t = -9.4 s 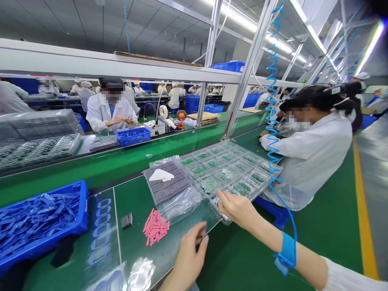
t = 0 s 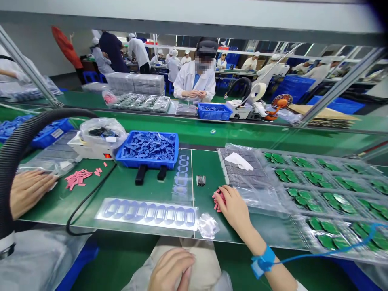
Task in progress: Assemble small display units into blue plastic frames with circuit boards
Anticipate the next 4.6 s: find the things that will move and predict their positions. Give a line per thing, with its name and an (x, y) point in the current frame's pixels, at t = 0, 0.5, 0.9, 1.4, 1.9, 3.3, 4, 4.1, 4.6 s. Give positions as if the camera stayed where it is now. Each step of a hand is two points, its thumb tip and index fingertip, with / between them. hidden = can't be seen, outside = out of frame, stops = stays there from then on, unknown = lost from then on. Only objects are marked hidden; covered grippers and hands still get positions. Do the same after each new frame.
dark glass display panel: hidden hidden hidden hidden (163, 173) (196, 279) (198, 286) (200, 288) (186, 260)
right hand: (215, 194)/(216, 188) (214, 210)/(211, 199) (184, 227)/(179, 205) (167, 190)/(172, 191) (162, 179)/(166, 178) (210, 264)/(205, 275) (208, 267)/(206, 277) (209, 267)/(208, 279) (224, 261)/(222, 269)

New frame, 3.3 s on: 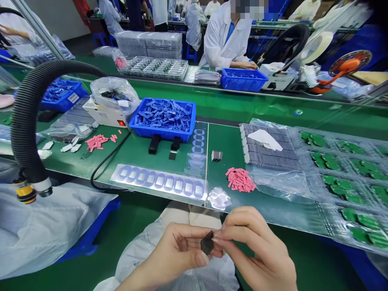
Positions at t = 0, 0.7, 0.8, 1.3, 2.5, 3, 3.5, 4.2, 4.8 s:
dark glass display panel: (207, 242) (209, 248) (211, 250) (196, 224) hidden hidden (200, 230) (210, 251) (215, 255)
left hand: (209, 260)/(224, 248) (216, 272)/(227, 243) (217, 276)/(227, 243) (201, 235)/(199, 216) unknown
right hand: (223, 232)/(219, 241) (221, 234)/(219, 243) (222, 234)/(221, 245) (237, 231)/(234, 238) unknown

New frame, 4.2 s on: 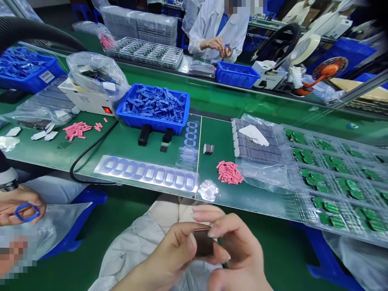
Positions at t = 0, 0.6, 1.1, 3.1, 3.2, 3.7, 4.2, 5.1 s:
dark glass display panel: (203, 243) (207, 247) (195, 218) hidden hidden (212, 180) (213, 185) (205, 201)
blue plastic frame: hidden hidden hidden hidden hidden (146, 102) (188, 167) (205, 201)
left hand: (198, 241)/(222, 242) (209, 259)/(217, 233) (196, 223)/(197, 207) (152, 107)/(148, 109) (150, 103)/(148, 105) (155, 105)/(151, 92) (194, 179)/(197, 142) (208, 227)/(192, 165)
right hand: (213, 277)/(213, 239) (222, 231)/(218, 242) (226, 228)/(224, 235) unknown

